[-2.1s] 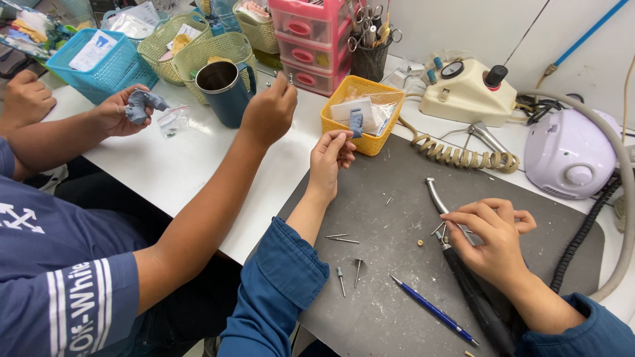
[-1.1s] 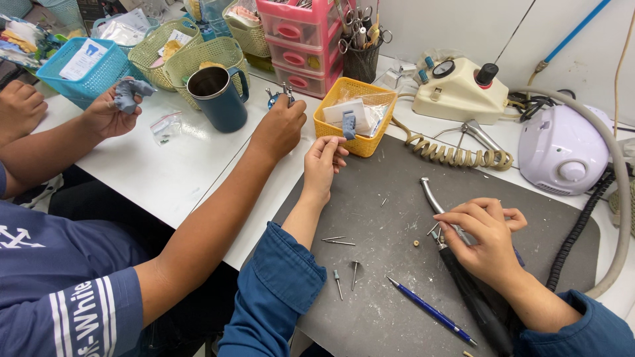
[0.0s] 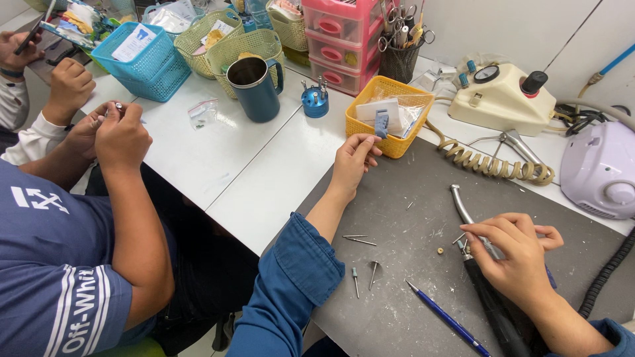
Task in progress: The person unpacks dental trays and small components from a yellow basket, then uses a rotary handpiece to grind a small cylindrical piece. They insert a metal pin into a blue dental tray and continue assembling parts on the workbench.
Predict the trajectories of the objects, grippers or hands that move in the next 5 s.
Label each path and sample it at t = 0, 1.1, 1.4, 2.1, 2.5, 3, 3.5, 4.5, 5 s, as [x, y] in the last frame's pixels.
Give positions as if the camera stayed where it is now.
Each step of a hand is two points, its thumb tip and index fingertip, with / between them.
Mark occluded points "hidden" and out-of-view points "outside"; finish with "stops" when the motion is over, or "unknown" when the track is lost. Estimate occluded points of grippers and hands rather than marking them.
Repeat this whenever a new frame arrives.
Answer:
left hand: [370, 137]/[379, 139] [409, 183]/[413, 183] [409, 189]/[413, 188] [409, 185]/[414, 180] [410, 186]/[415, 181] [393, 181]/[409, 176] [388, 177]/[405, 168] [390, 177]/[411, 164] [390, 178]/[411, 165]
right hand: [468, 239]/[465, 230] [458, 244]/[454, 235] [457, 245]/[453, 236] [459, 248]/[456, 238] [460, 248]/[457, 238] [460, 248]/[455, 238] stops

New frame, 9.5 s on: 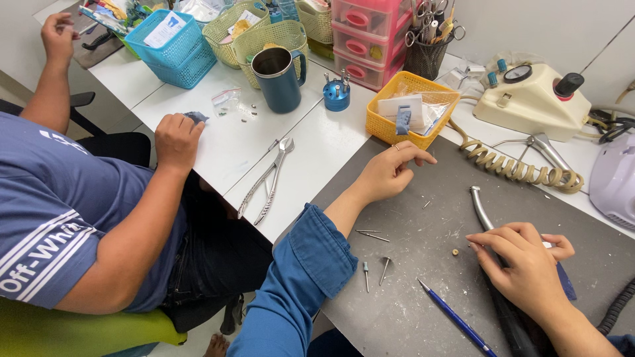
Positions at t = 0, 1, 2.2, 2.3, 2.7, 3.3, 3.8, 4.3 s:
blue mechanical pencil: [458, 319] [458, 319] [458, 319] [458, 319] [458, 319] [452, 321] [481, 228] [504, 231]
left hand: [407, 173]/[432, 162] [416, 168]/[423, 156] [383, 282]/[386, 277] [387, 299]/[390, 293] [396, 321]/[403, 305] [391, 273]/[409, 222] [496, 179]/[507, 175] [431, 257]/[436, 243]
right hand: [474, 251]/[471, 242] [470, 248]/[468, 240] [471, 252]/[464, 242] [471, 252]/[464, 242] [467, 252]/[461, 242] [435, 322]/[447, 310] [492, 226]/[482, 223] [512, 220]/[507, 209]

